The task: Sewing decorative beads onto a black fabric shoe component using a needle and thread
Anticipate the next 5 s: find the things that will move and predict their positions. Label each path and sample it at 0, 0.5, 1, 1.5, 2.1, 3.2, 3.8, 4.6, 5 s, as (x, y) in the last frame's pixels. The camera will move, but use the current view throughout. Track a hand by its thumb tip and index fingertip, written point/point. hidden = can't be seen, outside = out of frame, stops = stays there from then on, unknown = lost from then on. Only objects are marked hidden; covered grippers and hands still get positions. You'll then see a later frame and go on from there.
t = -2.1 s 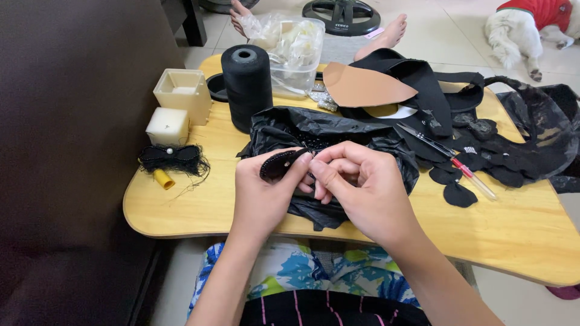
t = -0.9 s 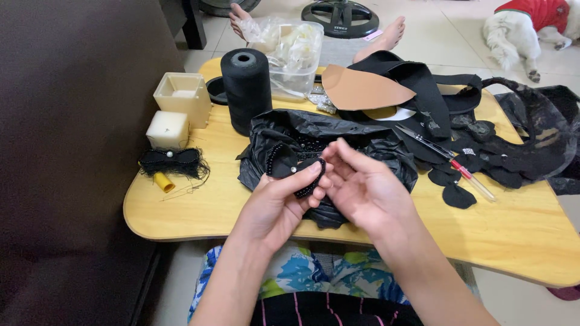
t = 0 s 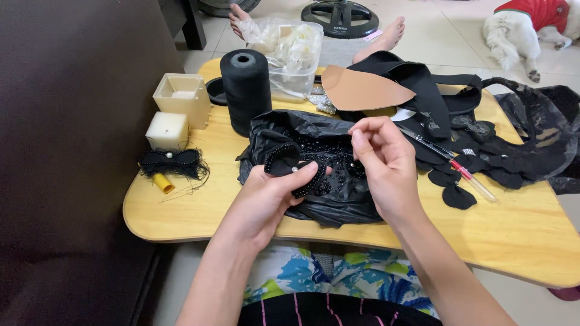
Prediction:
black beaded fabric bow: (295, 169) (281, 157) (288, 157) (301, 165) (298, 167) (309, 170) stops
thin sewing needle with thread: (353, 149) (322, 161) (334, 157) (347, 152) hidden (337, 161) (336, 162) hidden hidden
left hand: (325, 161)/(324, 163) (304, 147)/(301, 156) (308, 141)/(313, 144) (317, 155)/(313, 155) (306, 157)/(310, 162) (323, 164)/(322, 164) stops
right hand: (353, 133)/(349, 130) (329, 159)/(327, 160) (339, 152)/(332, 156) (325, 167)/(322, 164) (338, 165)/(327, 148) (341, 155)/(337, 162) stops

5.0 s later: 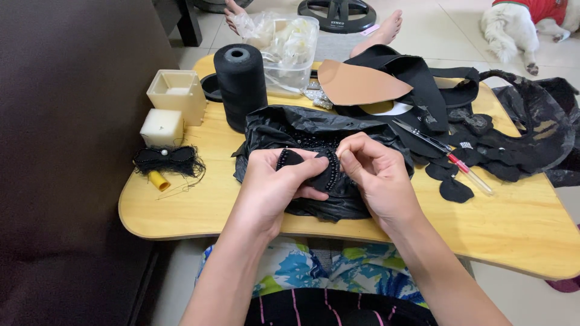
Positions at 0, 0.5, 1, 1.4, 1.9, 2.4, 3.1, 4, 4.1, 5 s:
black beaded fabric bow: (308, 168) (309, 168) (310, 167) (310, 168) (311, 168) (313, 169) (305, 170) (290, 151) (290, 149) (259, 157)
left hand: (324, 160)/(323, 160) (325, 160)/(324, 161) (327, 161)/(326, 160) (325, 161)/(324, 160) (328, 162)/(327, 160) (331, 160)/(331, 159) (321, 162)/(319, 160) (300, 142)/(308, 139) (299, 143)/(306, 139) (267, 152)/(272, 150)
right hand: (337, 151)/(335, 159) (337, 151)/(335, 158) (338, 152)/(336, 159) (339, 152)/(336, 159) (338, 152)/(336, 158) (336, 151)/(333, 152) (320, 162)/(321, 159) (304, 156)/(307, 126) (304, 158)/(305, 132) (381, 129)/(372, 131)

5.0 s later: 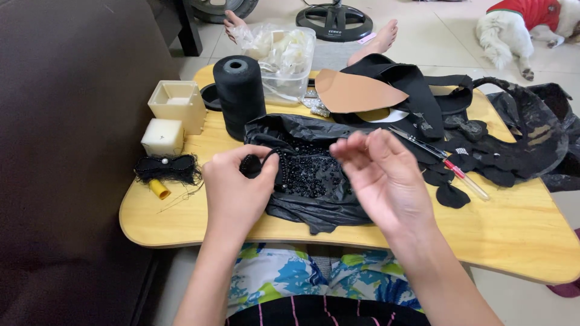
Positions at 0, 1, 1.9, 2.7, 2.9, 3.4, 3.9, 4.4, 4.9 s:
black beaded fabric bow: (258, 163) (269, 166) (270, 166) (271, 167) (273, 168) (278, 172) (277, 172) (287, 176) (278, 171)
left hand: (266, 158)/(271, 157) (286, 164)/(292, 159) (288, 164)/(294, 158) (288, 165)/(296, 158) (288, 162)/(295, 157) (295, 163)/(302, 158) (296, 164)/(302, 159) (302, 166)/(311, 162) (294, 160)/(302, 155)
right hand: (377, 135)/(368, 137) (318, 170)/(311, 174) (321, 171)/(315, 175) (321, 170)/(314, 174) (321, 170)/(314, 174) (322, 168)/(313, 172) (322, 169)/(315, 173) (325, 163)/(317, 167) (319, 168)/(314, 173)

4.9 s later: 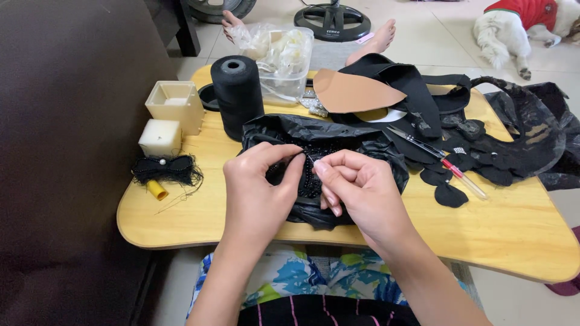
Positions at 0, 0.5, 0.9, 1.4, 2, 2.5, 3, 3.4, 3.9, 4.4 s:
black beaded fabric bow: (277, 170) (276, 170) (276, 170) (280, 174) (286, 182) (294, 187) (300, 181) (309, 165) (275, 169) (282, 164)
left hand: (294, 159)/(301, 154) (295, 160)/(302, 153) (295, 160)/(301, 153) (298, 162)/(305, 155) (301, 157)/(311, 155) (311, 161)/(320, 161) (320, 176)/(325, 170) (325, 175)/(322, 178) (288, 182)/(285, 185) (295, 176)/(289, 181)
right hand: (318, 167)/(314, 172) (319, 167)/(314, 171) (320, 167)/(314, 172) (321, 165)/(315, 171) (320, 160)/(314, 167) (323, 157)/(322, 157) (328, 152)/(326, 153) (347, 140)/(342, 142) (403, 124)/(395, 130) (339, 141)/(327, 132)

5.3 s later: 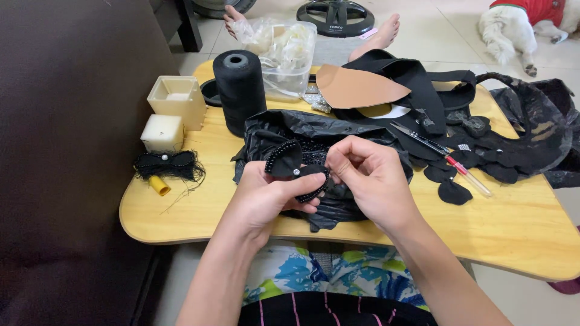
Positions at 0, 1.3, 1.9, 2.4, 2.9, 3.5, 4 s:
black beaded fabric bow: (296, 171) (304, 176) (308, 179) (299, 189) (283, 189) (295, 151) (302, 162)
left hand: (321, 179)/(316, 178) (335, 169)/(328, 167) (339, 173)/(335, 168) (329, 198)/(329, 189) (312, 197)/(312, 188) (293, 154)/(291, 117) (310, 158)/(307, 135)
right hand: (327, 150)/(323, 165) (327, 145)/(326, 167) (336, 135)/(339, 152) (360, 117)/(368, 131) (373, 107)/(379, 124) (393, 105)/(391, 126) (382, 116)/(381, 132)

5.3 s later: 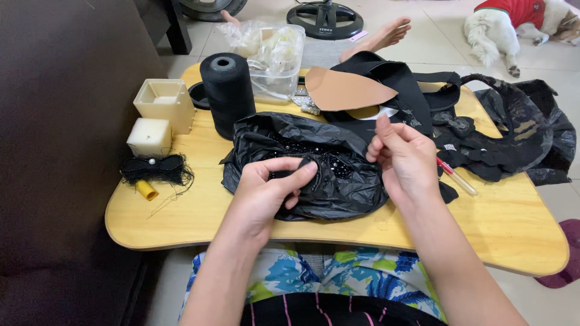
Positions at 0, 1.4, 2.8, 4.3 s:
black beaded fabric bow: (300, 175) (311, 187) (298, 159) (302, 156)
left hand: (315, 171)/(313, 166) (326, 186)/(324, 181) (296, 144)/(296, 157) (301, 146)/(304, 155)
right hand: (382, 113)/(379, 132) (369, 87)/(366, 99) (334, 158)/(333, 152) (330, 170)/(331, 164)

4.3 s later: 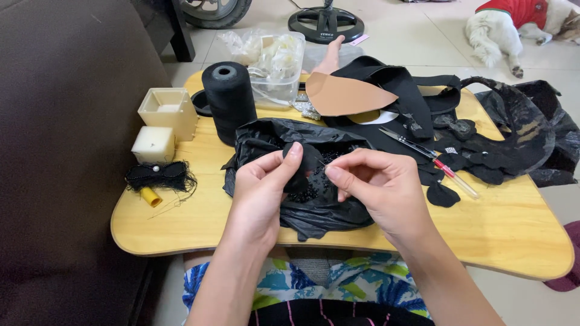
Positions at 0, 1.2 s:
right hand: (330, 173)/(330, 168) (359, 141)/(354, 138)

